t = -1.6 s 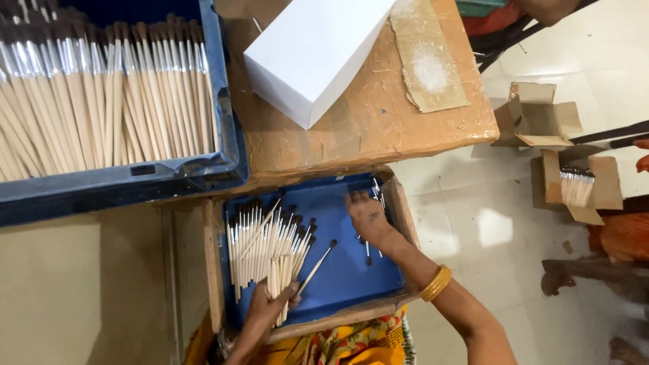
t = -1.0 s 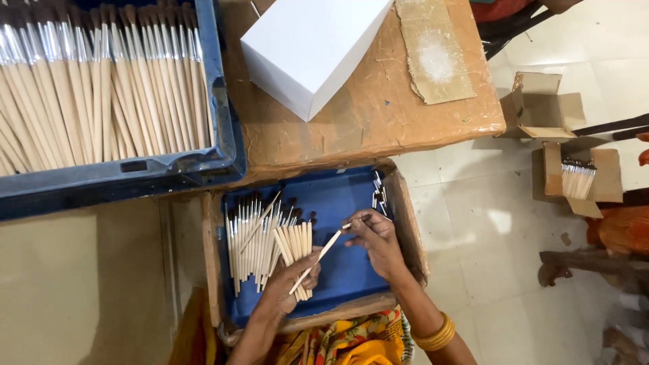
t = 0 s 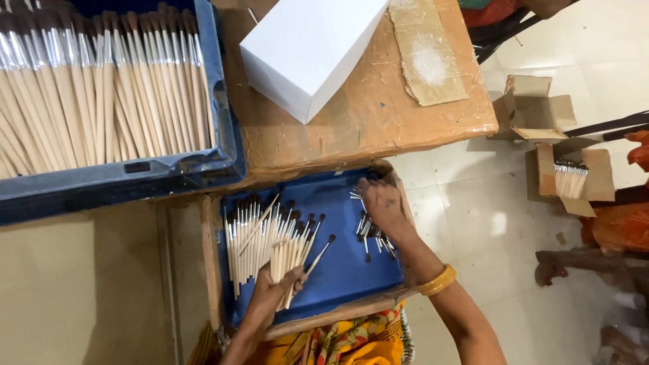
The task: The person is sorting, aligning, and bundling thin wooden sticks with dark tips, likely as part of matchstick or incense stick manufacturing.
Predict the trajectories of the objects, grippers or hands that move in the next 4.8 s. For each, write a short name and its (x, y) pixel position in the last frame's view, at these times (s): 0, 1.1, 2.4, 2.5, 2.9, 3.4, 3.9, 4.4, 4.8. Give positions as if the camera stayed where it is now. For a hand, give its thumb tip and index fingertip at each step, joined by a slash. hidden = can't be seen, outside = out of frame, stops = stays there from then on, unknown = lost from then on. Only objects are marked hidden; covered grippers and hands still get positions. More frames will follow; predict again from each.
bundle of bare wooden handles: (284, 266) (284, 270) (277, 274) (282, 270) (296, 270) (285, 281) (293, 269) (314, 281) (283, 276)
thin wooden paintbrush: hidden hidden hidden hidden (318, 266) (319, 280) (319, 280) hidden hidden
left hand: (298, 267)/(301, 265) (298, 275)/(297, 276) (296, 270)/(290, 255) (301, 265)/(302, 258) (317, 264)/(319, 261) (294, 287)/(288, 273) (312, 263)/(312, 260) (312, 286)/(315, 261) (296, 277)/(287, 265)
right hand: (364, 190)/(364, 186) (357, 202)/(355, 197) (342, 206)/(344, 201) (336, 217)/(338, 214) (336, 241)/(334, 243) (358, 196)/(359, 186) (340, 231)/(337, 234) (332, 239)/(330, 244) (361, 209)/(361, 201)

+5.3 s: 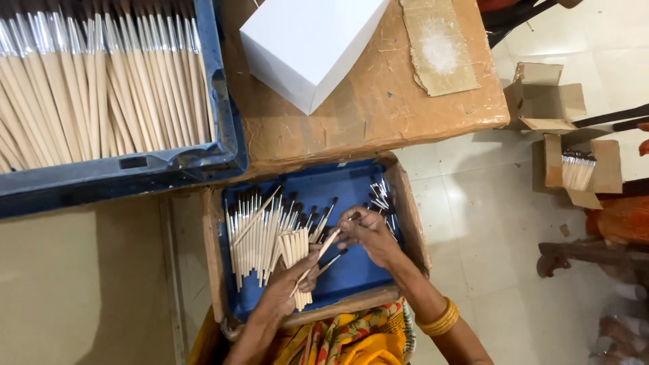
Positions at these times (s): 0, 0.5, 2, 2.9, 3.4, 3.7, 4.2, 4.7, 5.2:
bundle of bare wooden handles: (297, 263) (288, 270) (282, 279) (288, 260) (276, 278) (278, 265) (295, 259) (281, 270) (298, 257)
thin wooden paintbrush: hidden hidden hidden (316, 253) (315, 277) (315, 277) hidden hidden hidden
left hand: (315, 256)/(319, 249) (299, 272)/(297, 261) (291, 283)/(288, 268) (311, 260)/(314, 256) (286, 285)/(287, 274) (298, 262)/(299, 249) (315, 259)/(316, 256) (292, 277)/(293, 266) (316, 252)/(320, 245)
right hand: (345, 222)/(341, 223) (350, 207)/(356, 208) (347, 203)/(347, 193) (328, 233)/(330, 231) (364, 200)/(366, 185) (353, 197)/(354, 193) (331, 232)/(331, 232) (368, 183)/(366, 177) (355, 206)/(354, 204)

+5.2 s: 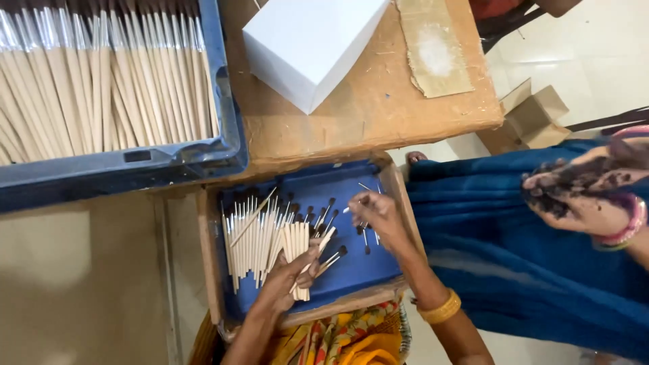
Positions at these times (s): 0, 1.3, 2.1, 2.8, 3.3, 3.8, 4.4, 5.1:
bundle of bare wooden handles: (297, 257) (288, 265) (332, 276) (292, 264) (300, 264) (288, 267) (305, 265) (288, 269)
thin wooden paintbrush: hidden hidden hidden hidden hidden (304, 261) (317, 251) (319, 265)
left hand: (315, 251)/(320, 244) (306, 257)/(311, 255) (315, 278)/(325, 266) (312, 258)/(319, 252) (301, 269)/(306, 261) (303, 263)/(305, 264) (310, 267)/(311, 260) (301, 260)/(308, 251)
right hand: (354, 205)/(353, 204) (337, 219)/(333, 219) (363, 211)/(360, 201) (339, 228)/(336, 226) (336, 230)/(335, 228) (338, 218)/(336, 215) (326, 237)/(327, 237) (335, 217)/(332, 217)

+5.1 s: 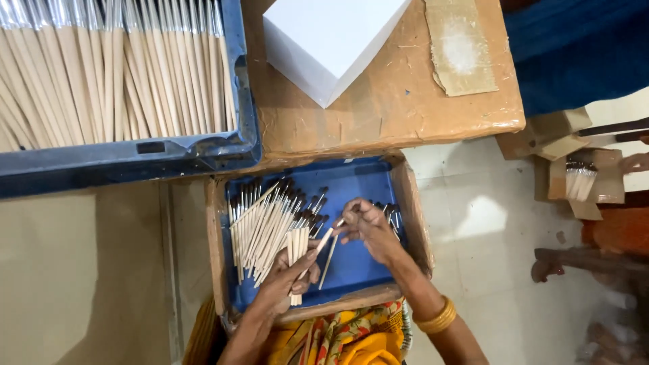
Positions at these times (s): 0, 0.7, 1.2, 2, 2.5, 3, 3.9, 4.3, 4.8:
bundle of bare wooden handles: (297, 262) (300, 259) (289, 259) (284, 259) (299, 260) (303, 259) (270, 272) (287, 259) (303, 256)
thin wooden paintbrush: (317, 249) (312, 257) (308, 261) (308, 261) hidden hidden hidden hidden hidden
thin wooden paintbrush: hidden hidden hidden hidden (328, 249) (327, 247) (310, 266) (310, 266) hidden
left hand: (311, 253)/(318, 245) (297, 262)/(302, 244) (297, 269)/(294, 262) (302, 257)/(306, 245) (321, 257)/(326, 252) (321, 251)/(328, 247) (281, 264)/(288, 259) (300, 260)/(302, 247) (321, 255)/(328, 250)
right hand: (348, 213)/(345, 213) (369, 221)/(361, 210) (359, 201)/(361, 189) (358, 198)/(360, 196) (341, 231)/(340, 232) (338, 229)/(335, 227) (385, 203)/(384, 213) (355, 197)/(356, 193) (350, 223)/(347, 226)

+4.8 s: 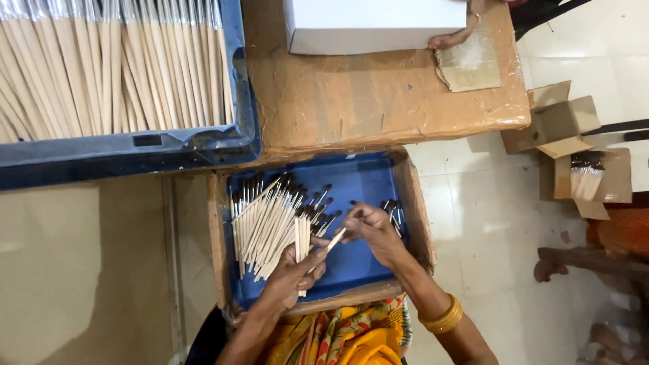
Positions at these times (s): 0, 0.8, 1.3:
thin wooden paintbrush: (332, 243) (326, 263) hidden
left hand: (321, 250)/(328, 246) (302, 257)/(303, 244) (325, 252)/(331, 245)
right hand: (350, 219)/(347, 222) (360, 204)/(361, 198) (349, 227)/(349, 219)

